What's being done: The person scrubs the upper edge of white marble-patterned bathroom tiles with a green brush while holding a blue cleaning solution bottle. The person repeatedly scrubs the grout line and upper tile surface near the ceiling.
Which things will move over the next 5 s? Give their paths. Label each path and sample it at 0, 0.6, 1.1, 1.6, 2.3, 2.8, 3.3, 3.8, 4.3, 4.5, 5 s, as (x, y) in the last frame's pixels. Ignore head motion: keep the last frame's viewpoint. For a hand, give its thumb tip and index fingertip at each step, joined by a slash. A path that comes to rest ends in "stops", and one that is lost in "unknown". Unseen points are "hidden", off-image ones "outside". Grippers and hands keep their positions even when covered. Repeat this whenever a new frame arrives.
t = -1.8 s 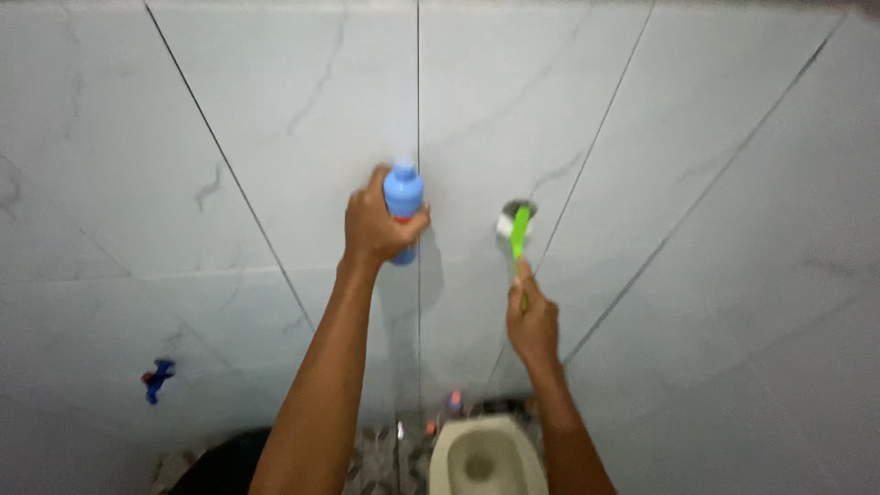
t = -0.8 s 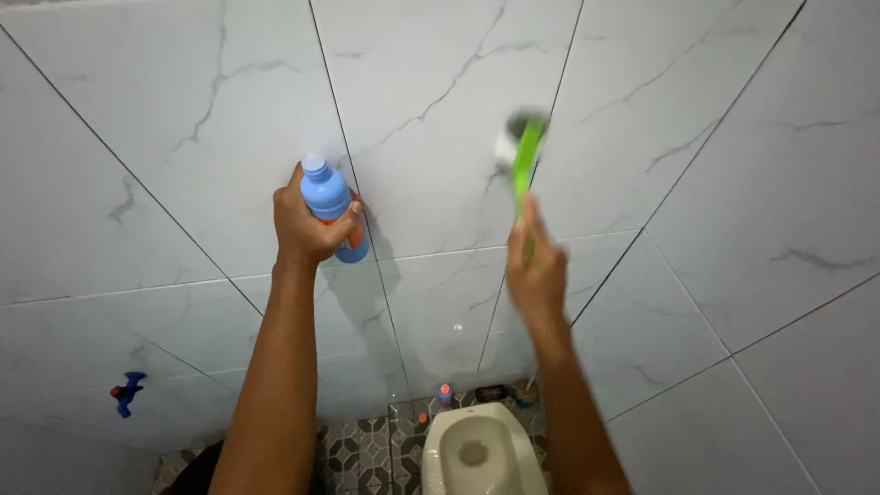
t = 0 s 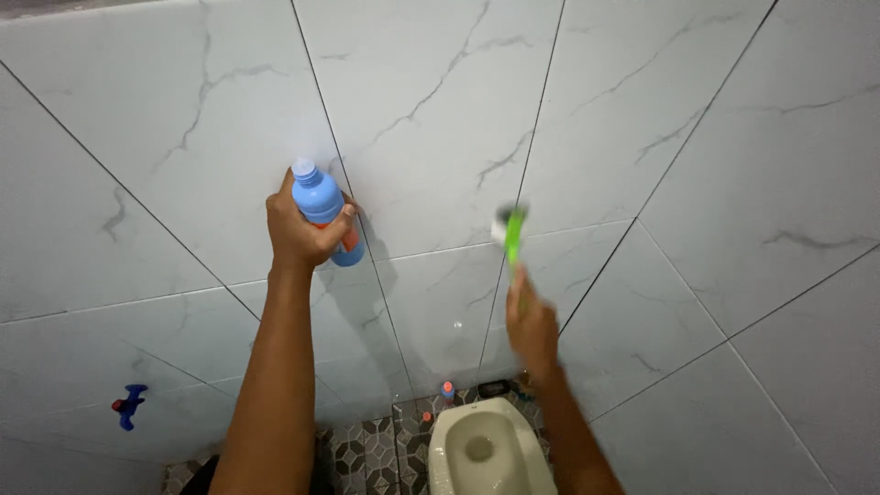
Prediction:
green scrub brush: (513, 252) (527, 164) (516, 208) (499, 300) (486, 287) (512, 130) (470, 255) (468, 255) (458, 86) (455, 195) (467, 152)
right hand: (513, 292)/(517, 267) (529, 217)/(536, 183) (520, 251)/(525, 225) (501, 333)/(506, 307) (487, 323)/(491, 303) (513, 187)/(516, 146) (476, 293)/(480, 266) (473, 294)/(475, 265) (465, 144)/(467, 96) (457, 244)/(460, 209) (470, 199)/(475, 164)

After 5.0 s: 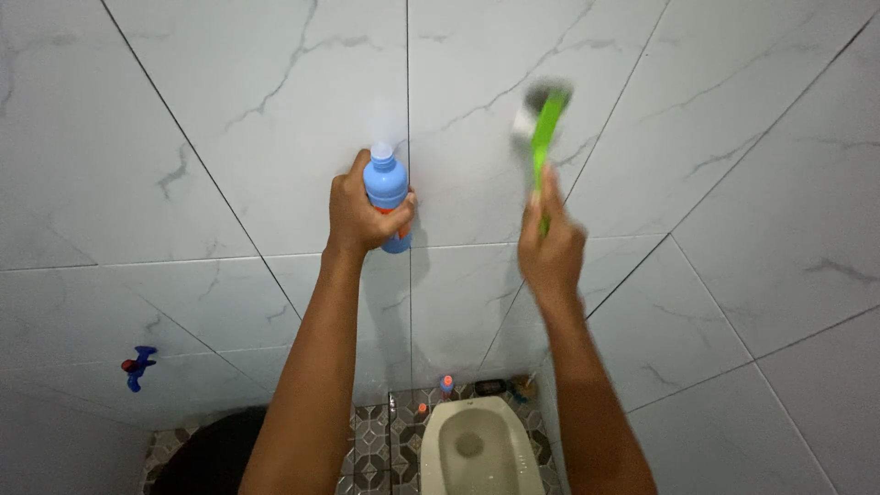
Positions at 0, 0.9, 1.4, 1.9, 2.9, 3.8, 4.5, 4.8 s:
blue cleaning solution bottle: (389, 197) (391, 198) (386, 198) (393, 201) (391, 204) (391, 206) (392, 202) (389, 168)
green scrub brush: (539, 151) (577, 150) (548, 233) (539, 279) (573, 221) (601, 100) (547, 166) (594, 60)
left hand: (412, 200)/(384, 177) (421, 201)/(393, 183) (421, 205)/(393, 183) (425, 201)/(394, 183) (415, 201)/(397, 180) (415, 206)/(391, 187) (416, 196)/(387, 172) (414, 159)/(379, 126)
right hand: (535, 198)/(545, 163) (567, 198)/(582, 162) (542, 270)/(553, 246) (535, 315)/(545, 292) (569, 259)/(580, 231) (599, 151)/(605, 117) (551, 218)/(547, 195) (592, 125)/(598, 82)

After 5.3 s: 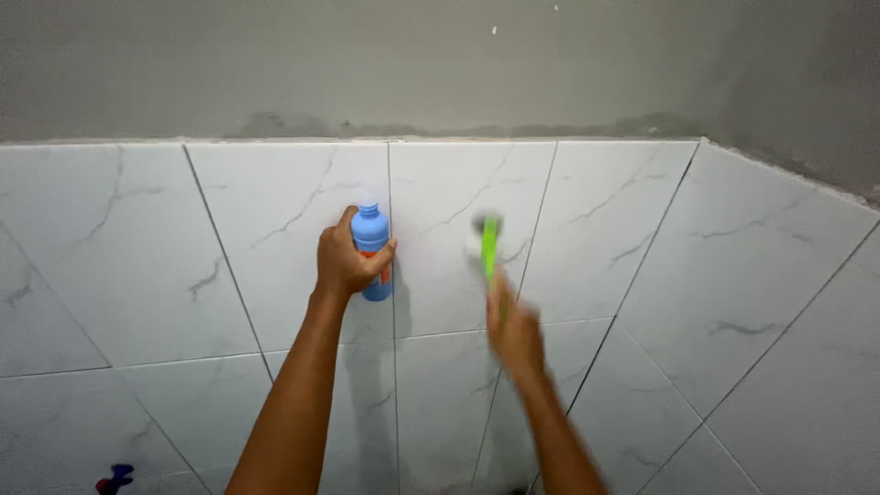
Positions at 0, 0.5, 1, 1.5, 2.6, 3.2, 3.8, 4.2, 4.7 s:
green scrub brush: (490, 263) (497, 354) (550, 162) (522, 259) (536, 203) (529, 218) (520, 355) (556, 191) (528, 279)
right hand: (493, 295)/(498, 272) (498, 384)/(505, 359) (549, 204)/(554, 175) (526, 293)/(527, 276) (537, 241)/(541, 210) (533, 255)/(537, 232) (521, 387)/(524, 363) (554, 233)/(561, 202) (533, 315)/(537, 292)

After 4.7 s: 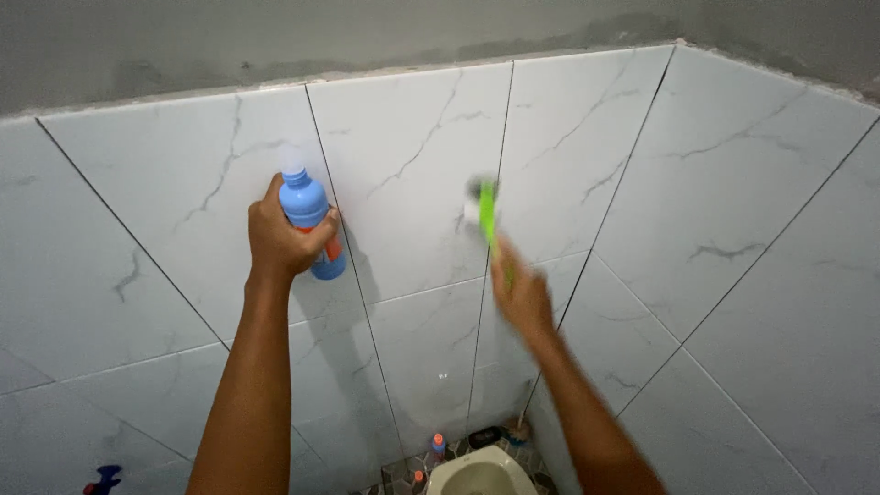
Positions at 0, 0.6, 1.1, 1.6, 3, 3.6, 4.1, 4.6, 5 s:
blue cleaning solution bottle: (311, 221) (309, 219) (313, 220) (312, 219) (306, 220) (287, 223) (256, 194) (269, 200) (272, 202)
green scrub brush: (488, 227) (490, 313) (476, 136) (417, 183) (438, 299) (405, 291) (367, 132) (407, 321) (355, 154)
left hand: (334, 215)/(304, 196) (334, 209)/(305, 201) (335, 213)/(307, 195) (332, 212)/(304, 193) (326, 210)/(299, 194) (310, 212)/(284, 209) (280, 184)/(251, 161) (291, 193)/(265, 173) (301, 193)/(268, 174)
right hand: (497, 265)/(499, 240) (494, 342)/(496, 323) (488, 181)/(489, 150) (432, 227)/(433, 199) (445, 333)/(445, 308) (409, 326)/(416, 298) (370, 181)/(375, 146) (412, 356)/(413, 329) (367, 207)/(367, 169)

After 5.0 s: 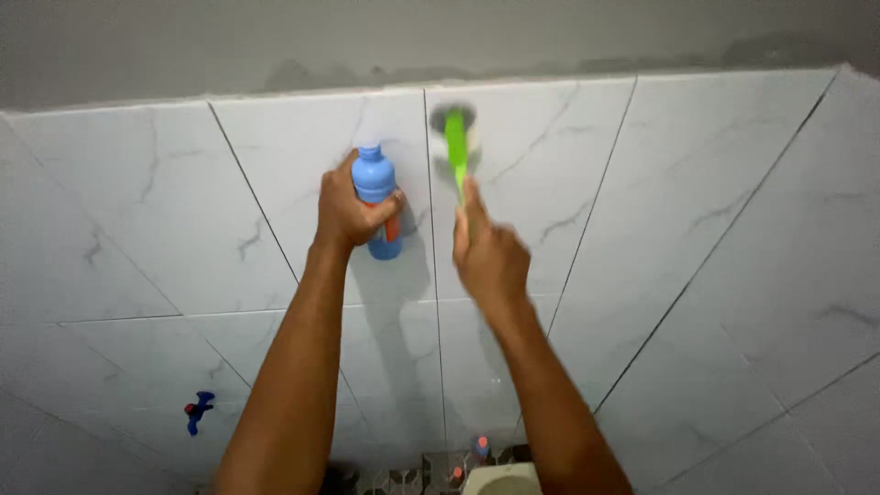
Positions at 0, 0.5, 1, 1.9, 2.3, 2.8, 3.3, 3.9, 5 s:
blue cleaning solution bottle: (377, 201) (372, 204) (349, 189) (343, 187) (348, 187) stops
green scrub brush: (458, 165) (440, 244) (441, 303) (552, 127) (536, 132) (426, 127) (651, 127) (612, 123) (529, 169)
left hand: (403, 196)/(377, 175) (396, 203)/(373, 175) (374, 183)/(344, 156) (367, 179)/(340, 156) (371, 179)/(344, 161) (376, 180)/(350, 159) (376, 184)/(351, 164) (381, 182)/(356, 161) (377, 177)/(347, 156)
right hand: (460, 217)/(466, 181) (431, 285)/(446, 257) (433, 338)/(447, 313) (538, 180)/(555, 148) (534, 188)/(545, 154) (425, 179)/(433, 148) (632, 166)/(648, 148) (607, 169)/(610, 149) (520, 208)/(528, 199)

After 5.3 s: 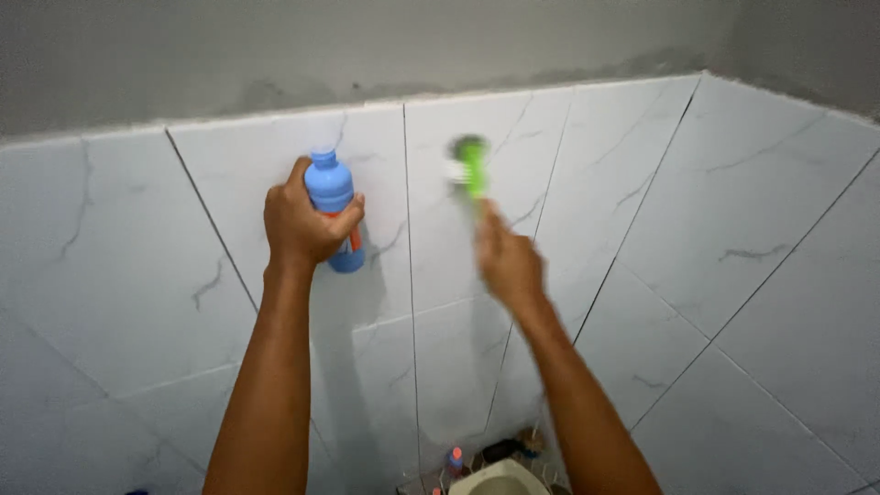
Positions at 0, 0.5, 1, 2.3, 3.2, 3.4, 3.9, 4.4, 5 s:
green scrub brush: (476, 184) (431, 199) (596, 145) (462, 140) (585, 123) (545, 134) (551, 135) (396, 164) (434, 182)
right hand: (484, 227)/(482, 206) (434, 246)/(435, 219) (596, 177)/(599, 159) (480, 185)/(474, 185) (582, 155)/(582, 143) (542, 172)/(545, 151) (550, 169)/(552, 149) (413, 219)/(406, 182) (435, 230)/(440, 198)

